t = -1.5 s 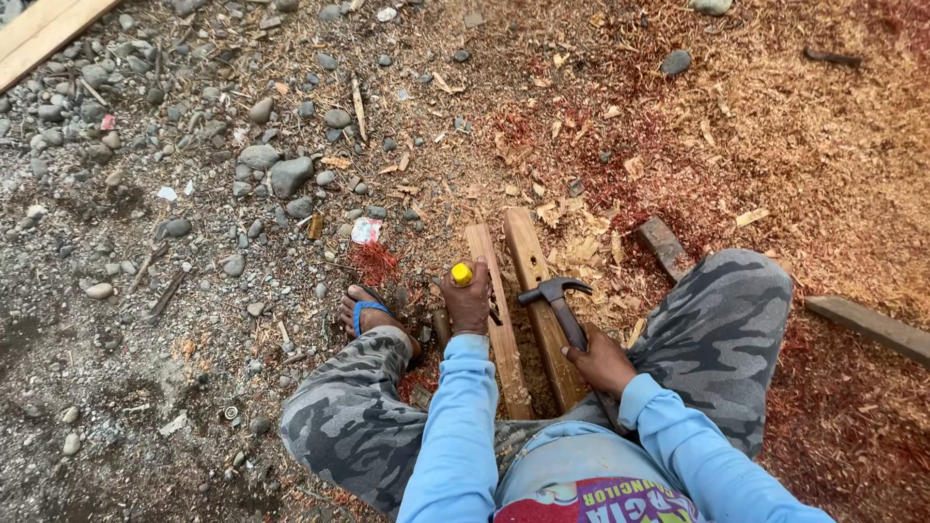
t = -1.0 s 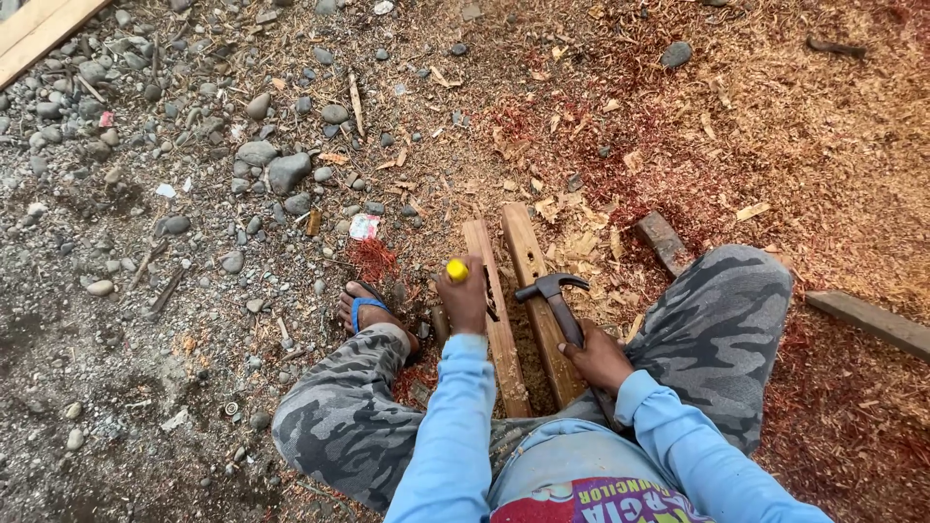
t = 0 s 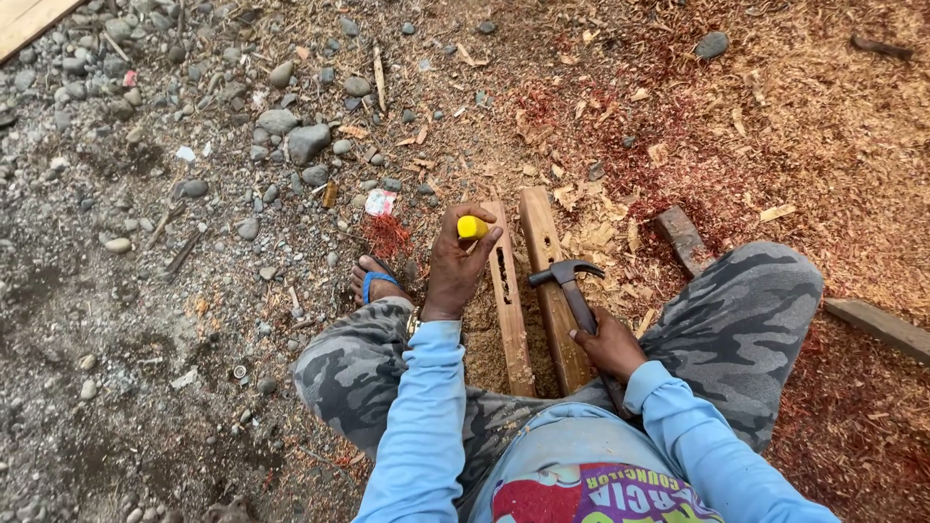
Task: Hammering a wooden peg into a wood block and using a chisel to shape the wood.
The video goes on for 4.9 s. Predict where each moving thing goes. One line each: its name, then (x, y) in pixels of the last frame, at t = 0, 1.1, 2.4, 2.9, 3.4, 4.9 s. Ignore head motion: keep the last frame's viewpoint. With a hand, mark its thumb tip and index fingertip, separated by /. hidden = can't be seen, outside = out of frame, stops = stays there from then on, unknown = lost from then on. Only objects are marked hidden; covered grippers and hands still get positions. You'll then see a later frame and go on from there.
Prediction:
claw hammer: (580, 309) (608, 293) (567, 314) (588, 319) (627, 351) (578, 297)
yellow-handled chisel: (472, 232) (499, 252) (523, 303) (518, 295) (519, 295) (490, 220)
left hand: (498, 230)/(486, 216) (521, 250)/(511, 242) (552, 294)/(548, 287) (547, 290)/(533, 290) (551, 287)/(541, 294) (511, 203)/(505, 211)
right hand: (572, 332)/(584, 319) (585, 318)/(594, 314) (582, 343)/(588, 318) (584, 345)/(600, 297) (576, 345)/(587, 296) (569, 333)/(584, 323)

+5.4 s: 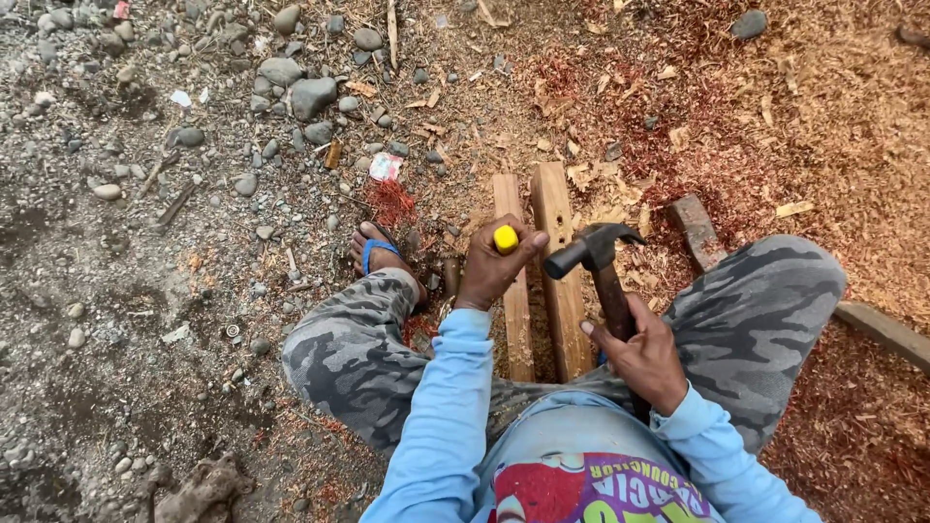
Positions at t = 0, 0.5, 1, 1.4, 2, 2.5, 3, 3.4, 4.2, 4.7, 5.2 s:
claw hammer: (610, 293) (608, 305) (597, 318) (552, 302) (574, 301) (583, 282) (626, 274) (635, 277) (663, 277) (615, 269) (576, 260)
yellow-handled chisel: (506, 243) (498, 265) (509, 280) (510, 277) (512, 272) (491, 207) (511, 214) (536, 345) (529, 312) (451, 236) (467, 272)
left hand: (543, 238)/(534, 246) (533, 257)/(520, 272) (543, 272)/(534, 282) (536, 274)/(530, 269) (541, 271)/(531, 278) (514, 188)/(507, 203) (542, 209)/(544, 201) (542, 364)/(576, 356) (552, 308)/(556, 302) (464, 224)/(439, 210) (484, 290)/(479, 293)
right hand: (586, 327)/(606, 322) (583, 332)/(605, 323) (584, 330)/(589, 301) (577, 332)/(578, 296) (583, 324)/(587, 289) (583, 311)/(599, 297) (606, 301)/(624, 293) (610, 302)/(625, 296) (629, 299)/(642, 287) (599, 297)/(606, 287) (566, 279)/(594, 261)

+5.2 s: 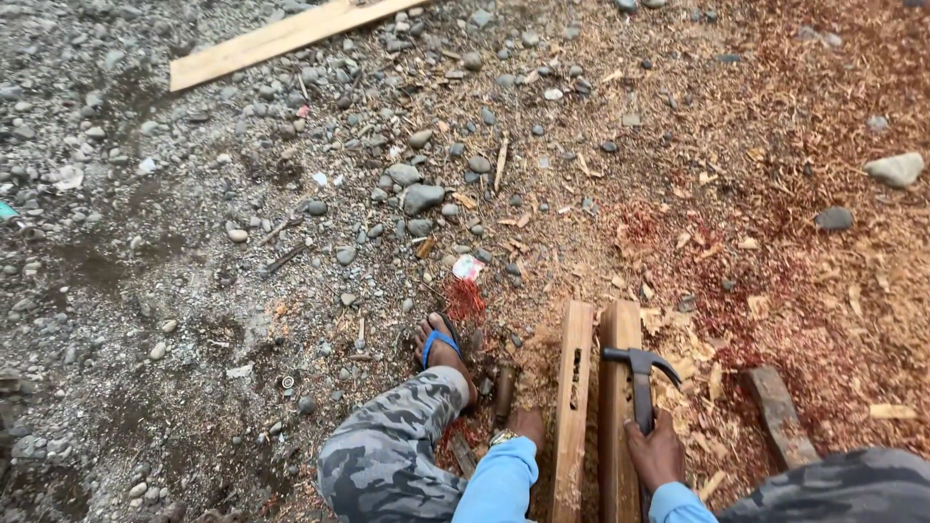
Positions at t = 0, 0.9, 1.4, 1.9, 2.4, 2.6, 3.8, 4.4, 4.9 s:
yellow-handled chisel: (528, 382) (538, 433) stops
wooden-handled chisel: (503, 395) (486, 374) (506, 330) (544, 373) (553, 345) (552, 347) (545, 368) (536, 362) (544, 358)
left hand: (537, 405)/(531, 406) (521, 375)/(495, 345) (520, 341)/(494, 320) (582, 388)/(576, 368) (598, 363)/(592, 343) (593, 358)/(587, 339) (586, 367)/(582, 340) (577, 365)/(563, 357) (583, 361)/(563, 342)
right hand: (629, 420)/(662, 409) (614, 422)/(629, 408) (611, 413)/(644, 407) (618, 426)/(649, 414) (622, 430)/(642, 425) (621, 430)/(642, 422) (625, 430)/(647, 428) (631, 426)/(651, 425) (637, 432)/(654, 425)

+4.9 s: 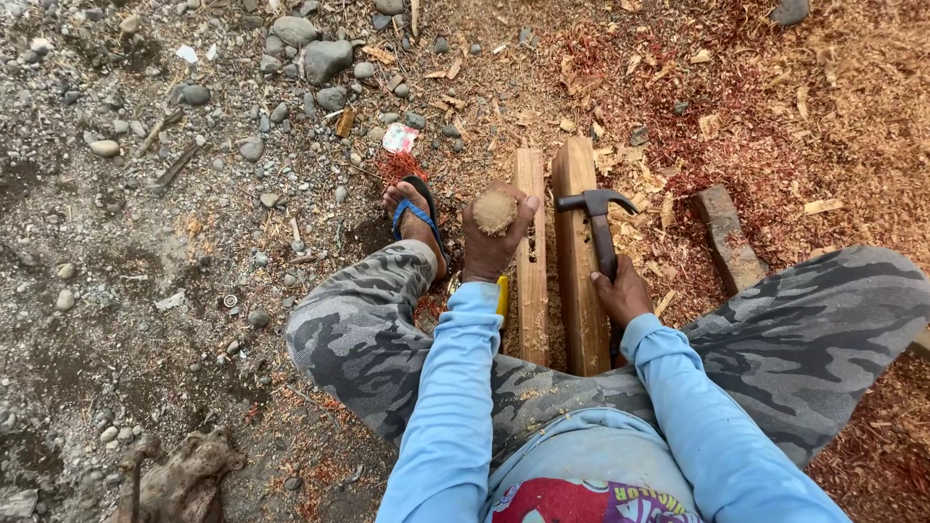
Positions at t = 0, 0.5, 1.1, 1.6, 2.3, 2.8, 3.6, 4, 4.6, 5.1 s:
claw hammer: (603, 245) (606, 243) (607, 242) (607, 242) (608, 243) (608, 243) (608, 244) (610, 244) (618, 244) (636, 199)
wooden-handled chisel: (497, 216) (512, 191) (509, 180) (509, 177) (509, 178) (510, 176) (510, 176) (512, 174) (520, 173) (530, 176)
left hand: (539, 211)/(515, 195) (549, 196)/(537, 172) (547, 182)/(536, 165) (541, 179)/(530, 161) (548, 174)/(530, 164) (548, 181)/(522, 159) (539, 184)/(547, 162) (541, 177)/(540, 160) (557, 174)/(528, 157) (565, 175)/(541, 156)
right hand: (595, 272)/(610, 262) (599, 270)/(611, 249) (602, 270)/(621, 230) (603, 270)/(620, 230) (603, 271)/(621, 231) (604, 273)/(621, 232) (604, 273)/(621, 233) (604, 272)/(622, 232) (609, 270)/(630, 232) (624, 240)/(653, 182)

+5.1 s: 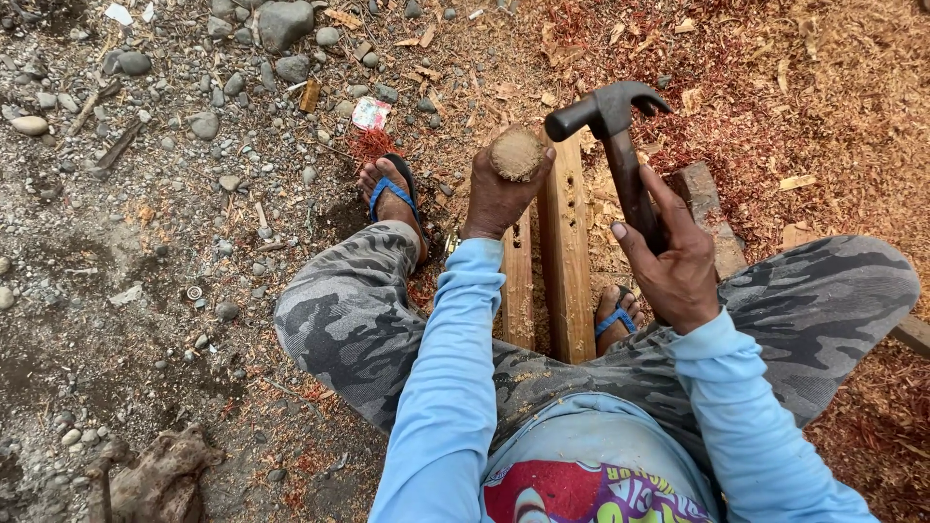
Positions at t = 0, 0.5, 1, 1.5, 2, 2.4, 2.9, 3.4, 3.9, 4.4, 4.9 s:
claw hammer: (631, 186) (594, 178) (594, 179) (576, 188) (577, 201) (607, 203) (621, 208) (618, 209) (613, 210) (575, 214) (576, 221)
wooden-handled chisel: (516, 160) (528, 170) (529, 171) (520, 178) (517, 188) (505, 156) (505, 159) (502, 158) (507, 172) (522, 206) (521, 214)
left hand: (553, 159)/(527, 138) (559, 167)/(541, 138) (558, 168)/(539, 142) (551, 173)/(540, 155) (548, 162)/(544, 154) (501, 154)/(509, 141) (545, 166)/(528, 144) (537, 157)/(524, 147) (549, 183)/(533, 165) (544, 200)/(542, 189) (544, 212)/(545, 197)
right hand: (618, 229)/(649, 169) (610, 241)/(614, 182) (606, 243)/(608, 185) (606, 249)/(596, 194) (608, 265)/(591, 207) (620, 274)/(623, 214) (634, 279)/(639, 217) (631, 283)/(638, 221) (627, 282)/(633, 218) (609, 278)/(598, 222) (610, 285)/(593, 227)

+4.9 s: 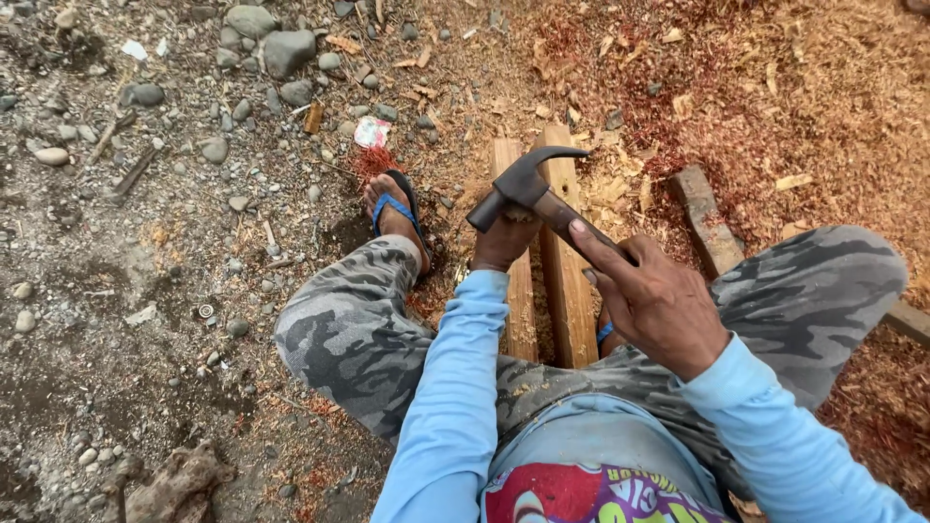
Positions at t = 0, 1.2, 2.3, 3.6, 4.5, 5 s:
claw hammer: (562, 221) (603, 212) (606, 215) (580, 218) (578, 235) (584, 244)
wooden-handled chisel: (516, 215) (486, 189) (493, 174) (516, 208) (475, 173) (498, 183)
left hand: (539, 212)/(539, 198) (516, 187)/(509, 176) (528, 176)/(512, 159) (547, 203)/(524, 178) (509, 162)/(497, 153) (532, 191)/(514, 169)
right hand: (600, 282)/(579, 226) (618, 279)/(620, 223) (620, 283)/(623, 223) (604, 282)/(597, 225) (605, 295)/(594, 236) (606, 301)/(598, 244)

